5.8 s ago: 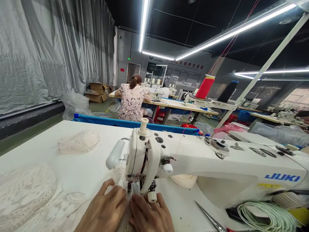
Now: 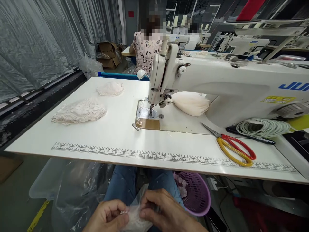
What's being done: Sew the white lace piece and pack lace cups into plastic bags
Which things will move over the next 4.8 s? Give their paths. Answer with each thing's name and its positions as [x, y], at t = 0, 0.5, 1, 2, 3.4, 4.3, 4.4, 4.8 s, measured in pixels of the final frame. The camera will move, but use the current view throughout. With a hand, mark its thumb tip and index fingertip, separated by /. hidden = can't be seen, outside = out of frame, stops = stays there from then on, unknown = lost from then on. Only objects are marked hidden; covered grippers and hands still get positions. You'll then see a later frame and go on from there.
white lace piece with sheer mesh: [135, 216] [136, 225] [128, 231] outside [139, 229] [138, 224] stops
right hand: [141, 215]/[142, 214] outside/[133, 206] outside/[138, 231] outside outside/[147, 227] outside/[149, 225] stops

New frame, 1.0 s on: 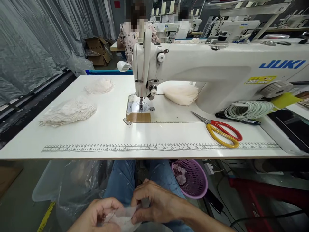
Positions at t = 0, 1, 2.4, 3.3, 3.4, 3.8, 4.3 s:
white lace piece with sheer mesh: [124, 218] [134, 219] [133, 215] [133, 211] [134, 211] [134, 210] [135, 209]
right hand: [130, 225]/[133, 218] [144, 229]/[143, 219] [145, 229]/[142, 213] [142, 222]/[143, 211] [142, 222]/[144, 212] [140, 222]/[142, 210] [142, 220]/[143, 212]

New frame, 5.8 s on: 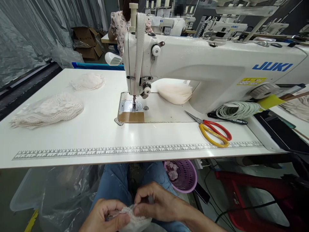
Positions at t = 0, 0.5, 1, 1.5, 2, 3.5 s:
white lace piece with sheer mesh: [132, 218] [130, 216] [126, 212] [126, 209] [134, 202] [128, 220]
right hand: [131, 217]/[135, 217] [128, 224]/[134, 215] [130, 215]/[127, 231] [129, 207]/[131, 193] [134, 206]/[136, 202] [136, 221]/[140, 207]

